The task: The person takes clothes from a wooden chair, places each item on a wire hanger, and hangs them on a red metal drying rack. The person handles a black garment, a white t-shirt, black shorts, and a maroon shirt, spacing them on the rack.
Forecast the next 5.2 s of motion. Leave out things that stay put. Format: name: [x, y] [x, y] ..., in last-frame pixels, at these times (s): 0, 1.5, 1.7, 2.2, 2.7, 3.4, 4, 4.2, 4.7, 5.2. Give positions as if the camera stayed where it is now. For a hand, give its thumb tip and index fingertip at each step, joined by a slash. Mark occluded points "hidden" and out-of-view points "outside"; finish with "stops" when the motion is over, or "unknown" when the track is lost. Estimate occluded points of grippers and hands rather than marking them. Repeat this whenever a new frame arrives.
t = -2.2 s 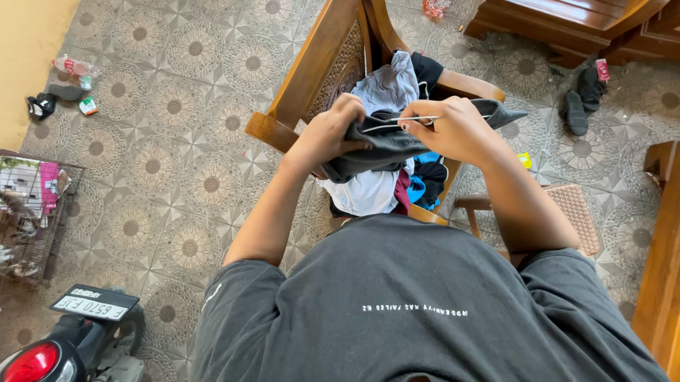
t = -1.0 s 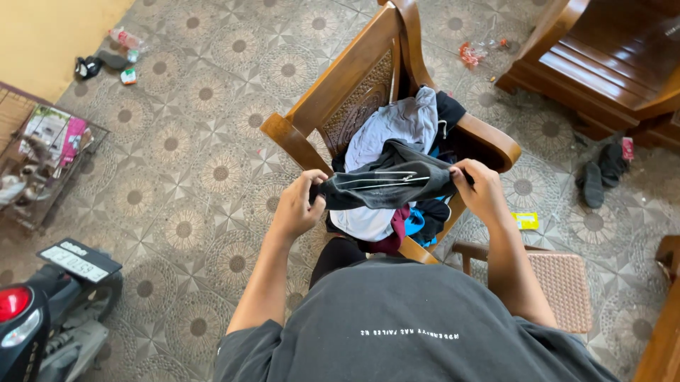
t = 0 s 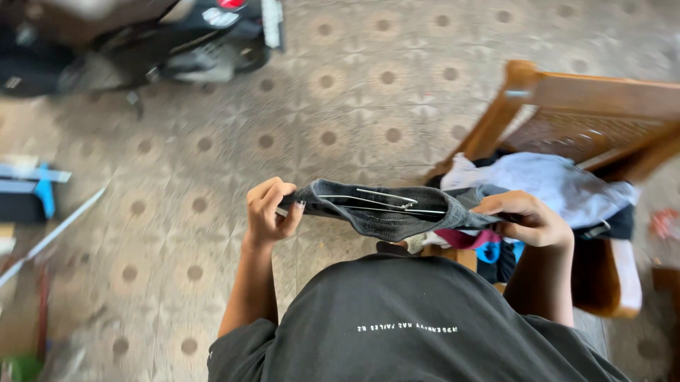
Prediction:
dark gray garment: [385, 214] outside outside outside outside outside outside outside outside hidden
wire hanger: [385, 204] outside outside outside outside outside outside outside outside outside
left hand: [299, 199]/[294, 195] outside outside outside outside outside outside outside outside outside
right hand: [498, 227]/[473, 218] [81, 344]/[78, 352] [71, 364]/[68, 371] [69, 377]/outside [63, 371]/[64, 374] outside outside outside outside outside

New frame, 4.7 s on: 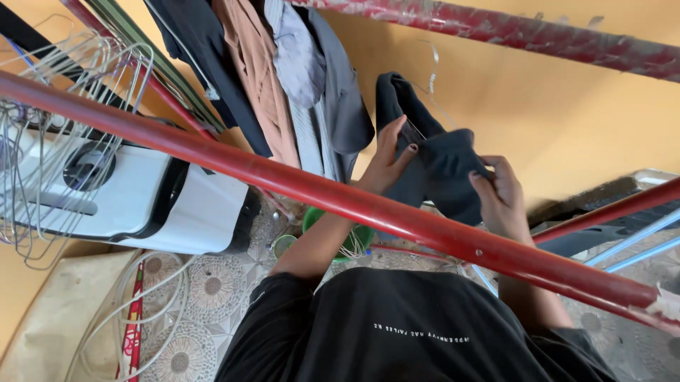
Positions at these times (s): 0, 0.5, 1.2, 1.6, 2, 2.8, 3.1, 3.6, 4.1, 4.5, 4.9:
dark gray garment: [436, 164] [436, 60] [428, 56] [422, 55] [150, 128] stops
wire hanger: [423, 117] [397, 26] [375, 16] [361, 7] outside hidden hidden hidden hidden hidden hidden
wire hanger: hidden hidden hidden hidden hidden hidden hidden [124, 129] [155, 129] [200, 154] [255, 145]
left hand: [413, 144]/[404, 113] [439, 113]/[407, 71] [430, 86]/[405, 55] [428, 79]/[394, 61] [418, 123]/[387, 98] [277, 207]/[237, 176] [181, 218]/[148, 206] [168, 212]/[161, 203] [120, 283]/[172, 205] [168, 178]/[184, 143] [217, 127]/[228, 101]
right hand: [476, 175]/[473, 165] [424, 87]/[420, 78] [386, 58]/[389, 61] [384, 65]/[386, 55] [390, 100]/[403, 64] [259, 184]/[249, 156] [182, 177]/[173, 153] [133, 181]/[131, 167] [171, 190]/[175, 177] [226, 227]/[222, 209] [281, 238]/[280, 209]

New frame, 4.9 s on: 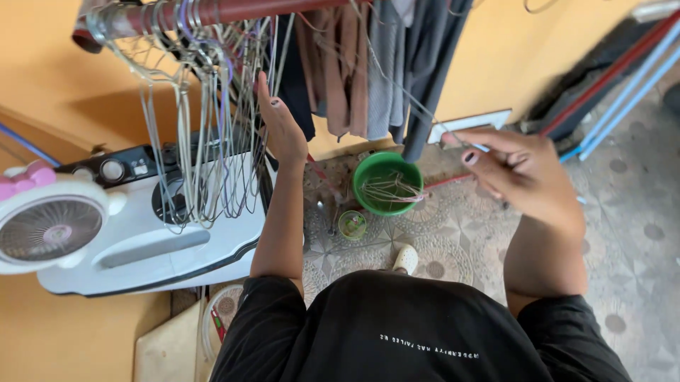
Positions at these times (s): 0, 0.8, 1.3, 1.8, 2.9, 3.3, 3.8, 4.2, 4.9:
wire hanger: [393, 85] [623, 305] outside outside outside outside outside outside outside
left hand: [274, 103]/[259, 75] [573, 253]/[552, 239] outside outside outside outside outside outside unknown
right hand: [466, 161]/[449, 137] outside/[668, 375] outside outside outside outside outside outside outside

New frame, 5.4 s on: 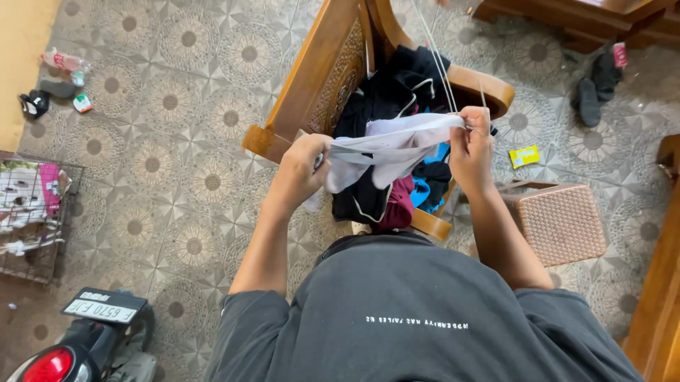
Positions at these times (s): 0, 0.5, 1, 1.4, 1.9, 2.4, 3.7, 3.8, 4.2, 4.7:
white t-shirt: [388, 149] [403, 162] [399, 187] [394, 199] [381, 159] [370, 153] [361, 151] [367, 153] [392, 171] [397, 175]
wire hanger: [446, 85] [420, 115] [405, 129] [384, 129] [423, 106] [407, 109] [395, 152] [395, 157] [405, 159] [403, 162]
left hand: [329, 158]/[325, 158] [353, 169]/[341, 177] [384, 199]/[357, 190] [412, 202]/[409, 187] [328, 163]/[326, 165] [306, 157]/[297, 144] [303, 169]/[325, 134] [312, 168]/[330, 139] [353, 177]/[364, 141] [331, 167]/[326, 168]
right hand: [460, 127]/[462, 120] [454, 166]/[456, 145] [443, 189]/[429, 174] [419, 194]/[407, 182] [427, 146]/[433, 143] [422, 152]/[424, 144] [434, 155]/[422, 148] [436, 156]/[420, 153] [425, 165]/[414, 149] [459, 173]/[446, 139]

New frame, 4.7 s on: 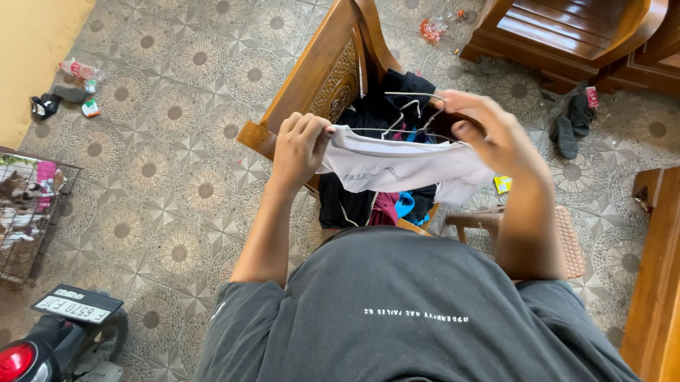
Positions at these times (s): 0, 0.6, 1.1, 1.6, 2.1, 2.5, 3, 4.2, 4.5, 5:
white t-shirt: [395, 166] [390, 174] [380, 271] outside outside outside outside outside outside hidden
wire hanger: [402, 127] [376, 145] [345, 314] outside outside outside outside outside outside outside
left hand: [334, 130]/[329, 131] [287, 183]/[293, 169] [290, 325]/[280, 330] outside outside outside outside outside outside outside
right hand: [451, 123]/[440, 95] [482, 132]/[473, 133] [437, 188]/[429, 190] [343, 359]/[351, 360] outside outside outside outside outside outside

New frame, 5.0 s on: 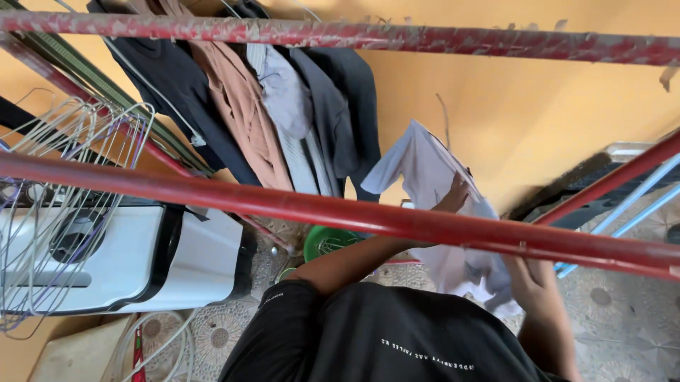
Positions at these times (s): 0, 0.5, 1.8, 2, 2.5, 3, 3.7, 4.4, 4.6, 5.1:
white t-shirt: [441, 196] [427, 153] [399, 40] [370, 40] stops
wire hanger: [448, 143] [405, 103] outside outside hidden hidden hidden hidden hidden hidden
wire hanger: hidden hidden hidden hidden hidden hidden [303, 89] [401, 122] [434, 120] [511, 202]
left hand: [469, 222]/[462, 174] [444, 189]/[420, 154] [435, 127]/[414, 83] [411, 142]/[386, 96] [354, 142]/[333, 92] [306, 206]/[294, 177] [281, 181]/[273, 156] [333, 216]/[336, 200] [363, 216]/[375, 208] [458, 160]/[462, 150]
right hand: [502, 248]/[496, 238] [448, 168]/[441, 156] [422, 89]/[424, 54] [389, 104]/[397, 66] [328, 105]/[337, 69] [271, 132]/[251, 122] [292, 137]/[296, 143] [389, 172]/[391, 180] [437, 175]/[437, 188] [599, 264]/[580, 256]

